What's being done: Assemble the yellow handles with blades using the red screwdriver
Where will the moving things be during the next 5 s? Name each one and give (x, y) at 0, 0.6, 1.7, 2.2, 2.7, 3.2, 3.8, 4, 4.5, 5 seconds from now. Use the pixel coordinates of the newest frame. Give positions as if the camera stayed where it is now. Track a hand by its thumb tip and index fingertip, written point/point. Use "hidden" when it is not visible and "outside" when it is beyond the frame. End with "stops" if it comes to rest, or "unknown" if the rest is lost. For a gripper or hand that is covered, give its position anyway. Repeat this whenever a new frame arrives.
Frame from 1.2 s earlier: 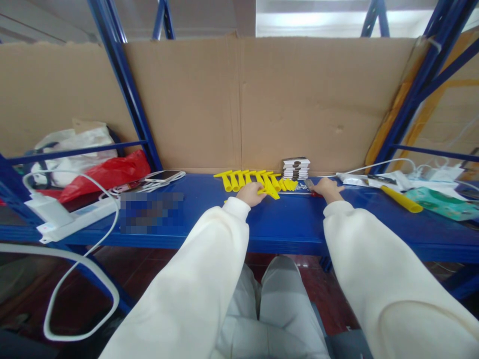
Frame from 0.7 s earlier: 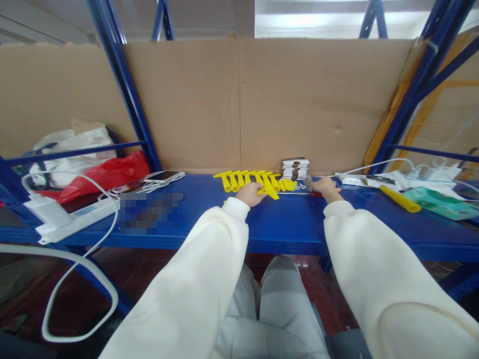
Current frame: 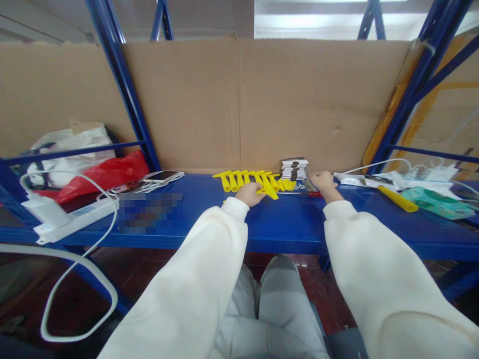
metal scraper blade: (308, 176) (270, 184) (275, 186) (278, 190) (283, 195) (284, 193) (275, 186) stops
left hand: (263, 194)/(262, 192) (262, 192)/(262, 187) (264, 193)/(265, 188) (265, 196)/(275, 190) (267, 197)/(279, 190) (267, 195)/(281, 187) (266, 191)/(272, 183) stops
right hand: (309, 177)/(308, 178) (274, 188)/(277, 190) (270, 194)/(277, 196) (271, 199)/(278, 199) (273, 183)/(280, 188) (275, 178)/(282, 185) (291, 188)/(292, 188) stops

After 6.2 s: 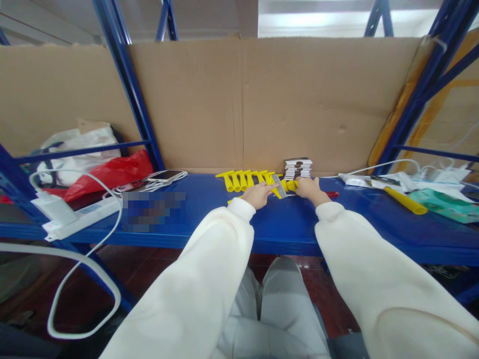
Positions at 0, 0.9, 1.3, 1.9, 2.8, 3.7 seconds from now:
metal scraper blade: (279, 186) (279, 187) (278, 187) (280, 190) (282, 196) (284, 195)
yellow clamp plate: (291, 184) (295, 181) (292, 180) (288, 179) (282, 184) (277, 191)
right hand: (297, 188)/(295, 184) (302, 173)/(297, 170) (294, 179)/(291, 174) (291, 182)/(292, 184) (279, 182)/(287, 185) (275, 190)/(283, 191)

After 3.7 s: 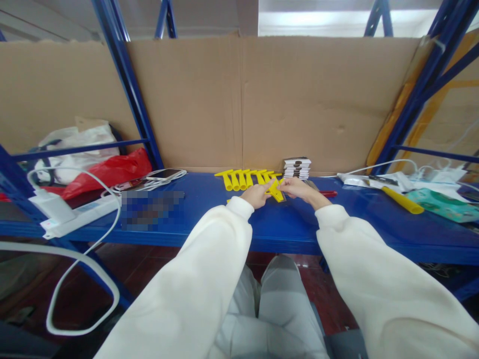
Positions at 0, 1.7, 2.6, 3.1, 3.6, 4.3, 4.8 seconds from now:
left hand: (269, 195)/(274, 181) (272, 194)/(276, 188) (272, 198)/(277, 192) stops
right hand: (274, 189)/(281, 190) (308, 189)/(302, 189) (301, 191)/(298, 191) (299, 190)/(299, 190) (278, 186)/(278, 189) (278, 186)/(276, 189) (279, 183)/(279, 179)

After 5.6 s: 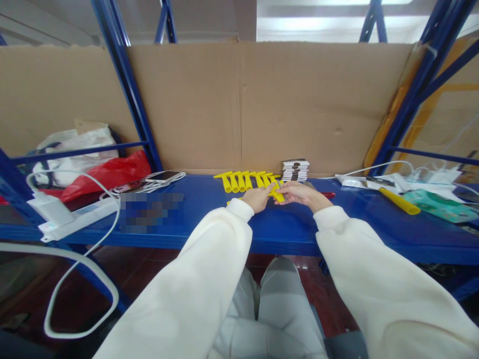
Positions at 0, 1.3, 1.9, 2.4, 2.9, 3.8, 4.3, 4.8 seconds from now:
yellow scraper handle: (272, 195) (251, 202) (251, 204) (251, 204) (251, 204) (251, 205) (251, 204) (247, 203)
yellow clamp plate: (278, 193) (259, 177) (261, 181) (262, 181) (264, 181) (263, 181) (262, 180) (254, 179)
left hand: (267, 197)/(273, 184) (270, 184)/(263, 184) (266, 193)/(264, 190) (266, 190)/(264, 188) (270, 191)/(267, 190) (267, 191)/(266, 189) (268, 190)/(267, 188) (262, 189)/(259, 185)

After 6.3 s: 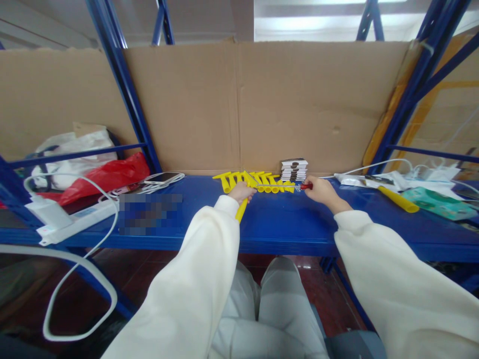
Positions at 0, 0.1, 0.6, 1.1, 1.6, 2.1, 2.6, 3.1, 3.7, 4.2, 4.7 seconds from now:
right hand: (307, 189)/(303, 187) (307, 189)/(303, 187) (307, 189)/(302, 187) (302, 190)/(299, 187) (300, 190)/(298, 187) stops

